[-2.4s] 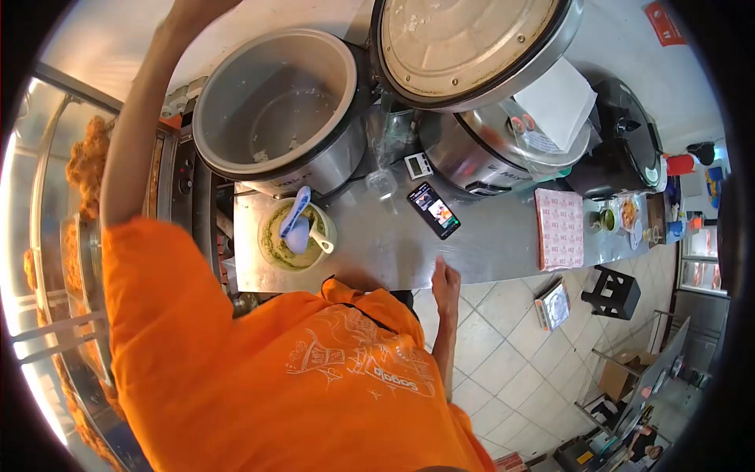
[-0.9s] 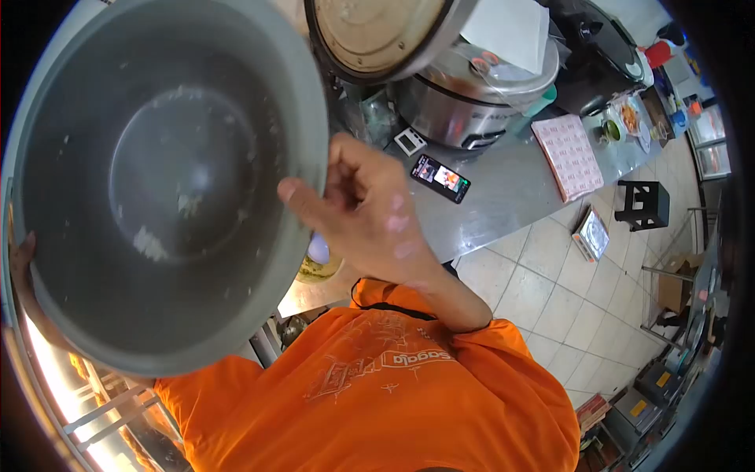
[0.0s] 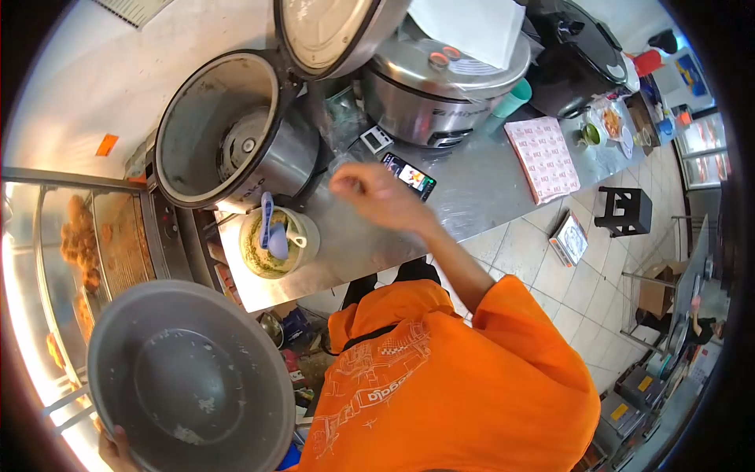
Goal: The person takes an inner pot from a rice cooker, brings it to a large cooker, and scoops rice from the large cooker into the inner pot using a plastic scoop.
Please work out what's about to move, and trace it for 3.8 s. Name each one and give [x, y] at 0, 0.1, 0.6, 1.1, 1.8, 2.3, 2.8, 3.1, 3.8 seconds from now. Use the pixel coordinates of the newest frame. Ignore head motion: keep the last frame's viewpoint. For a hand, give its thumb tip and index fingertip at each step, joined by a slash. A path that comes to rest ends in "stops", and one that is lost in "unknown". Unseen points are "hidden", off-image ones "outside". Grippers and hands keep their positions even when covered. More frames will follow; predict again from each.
grey inner pot: [191, 380] [208, 386] [360, 395] [434, 390] outside [571, 451] [582, 457] outside outside
left hand: [110, 422]/[117, 427] [129, 435]/[136, 440] [285, 469]/outside [405, 437]/[411, 457] outside [584, 467]/[591, 464] [599, 463]/[604, 459] outside/[594, 470] outside
right hand: [338, 190]/[340, 187] [398, 165]/[399, 163] [464, 259]/[465, 256] [461, 325]/[454, 302] [500, 442]/[500, 437] [541, 449]/[533, 446] [559, 463]/[555, 461] outside outside

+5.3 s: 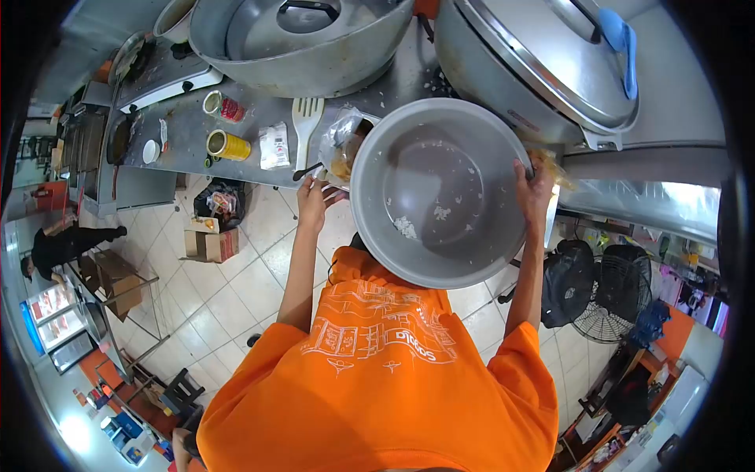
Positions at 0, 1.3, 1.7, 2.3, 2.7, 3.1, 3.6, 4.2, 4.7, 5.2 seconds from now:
grey inner pot: [441, 192] [396, 159] stops
blue plastic scoop: [618, 42] [623, 36] [596, 234] [561, 283] [564, 260] [560, 241] [567, 255] [639, 197] [547, 24] [520, 45]
large steel lid with black handle: [560, 41] [560, 41] [560, 41] [554, 14] outside outside outside [307, 12] stops
left hand: [321, 176]/[324, 174] [232, 118]/[256, 127] [606, 5]/outside outside unknown
right hand: [519, 163]/[527, 161] [636, 71]/[642, 69] [592, 258]/[600, 251] [553, 299]/[555, 296] [551, 268]/[552, 266] [548, 258]/[552, 253] [550, 265]/[554, 265] [615, 197]/[644, 183] [545, 19]/[557, 8] [509, 35]/[515, 38]

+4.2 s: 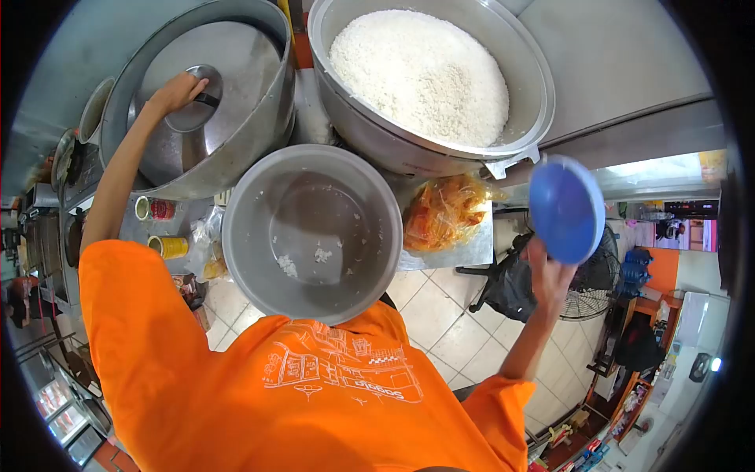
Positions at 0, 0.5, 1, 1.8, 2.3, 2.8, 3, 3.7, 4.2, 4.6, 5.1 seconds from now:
blue plastic scoop: [565, 212] [439, 41] [405, 79] [306, 225] [421, 36] [408, 47] [406, 64] [410, 118] [379, 27] [361, 62] [415, 116]
left hand: [205, 82]/[191, 91] [144, 249]/[135, 265] [281, 361]/[289, 365] [270, 346]/[279, 352] [242, 299]/[253, 299] [241, 297]/[249, 292] [243, 296]/[252, 290] [240, 304]/[245, 304] [241, 299]/[243, 291] [244, 293]/[241, 285] [238, 295]/[234, 284]
right hand: [530, 233]/[566, 201] [434, 42]/[447, 24] [391, 81]/[403, 76] [326, 221]/[329, 183] [425, 9]/[440, 24] [398, 30]/[430, 38] [376, 65]/[408, 65] [410, 86]/[407, 108] [382, 4]/[393, 14] [346, 41]/[376, 51] [399, 98]/[435, 113]

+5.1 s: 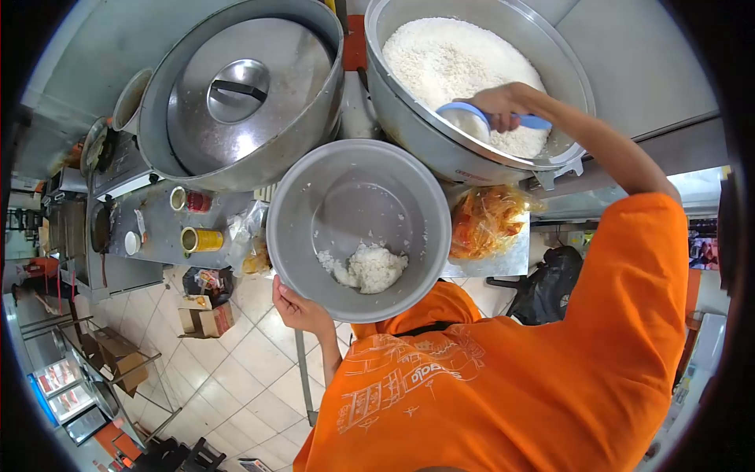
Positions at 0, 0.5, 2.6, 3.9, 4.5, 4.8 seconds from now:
blue plastic scoop: [470, 118] [392, 185] [389, 186] [455, 98] [474, 94] [372, 132]
left hand: [282, 288]/[277, 277] [278, 292]/[289, 291] [284, 283]/[297, 304] stops
right hand: [454, 100]/[489, 116] [414, 176]/[426, 163] [427, 178]/[428, 152] [429, 84]/[472, 95] [476, 54]/[489, 103] [398, 120]/[414, 119]

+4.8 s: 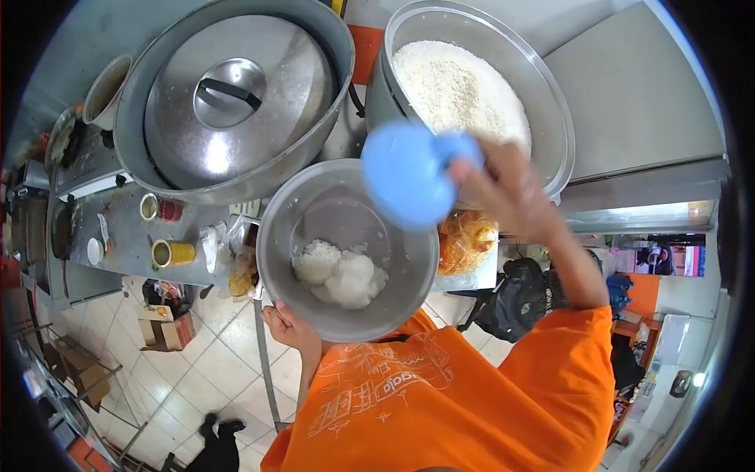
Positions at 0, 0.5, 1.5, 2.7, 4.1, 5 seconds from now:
blue plastic scoop: [413, 172] [413, 61] [426, 233] [497, 142] [485, 170] [485, 76]
left hand: [280, 303]/[290, 324] [280, 302]/[290, 324] [275, 312]/[287, 317] [278, 314]/[289, 315] [279, 310]/[286, 308] [276, 311]/[281, 307]
right hand: [447, 169]/[448, 163] [411, 38]/[438, 56] [462, 204]/[455, 199] [492, 123]/[523, 140] [513, 144]/[500, 180] [485, 90]/[488, 64]

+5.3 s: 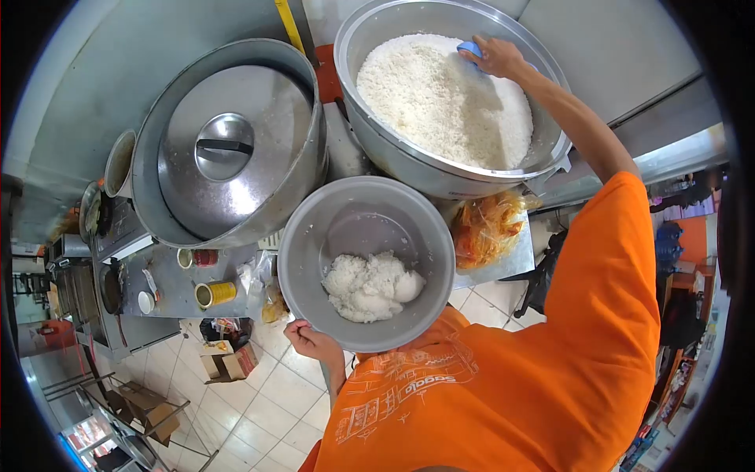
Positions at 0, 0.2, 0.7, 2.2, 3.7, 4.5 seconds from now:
blue plastic scoop: [470, 52] [473, 66] [456, 109] [420, 37] [465, 103] [425, 30]
right hand: [463, 54]/[477, 43] [462, 62]/[477, 53] [446, 117]/[458, 102] [417, 22]/[438, 36] [457, 93]/[492, 111] [411, 10]/[434, 25]

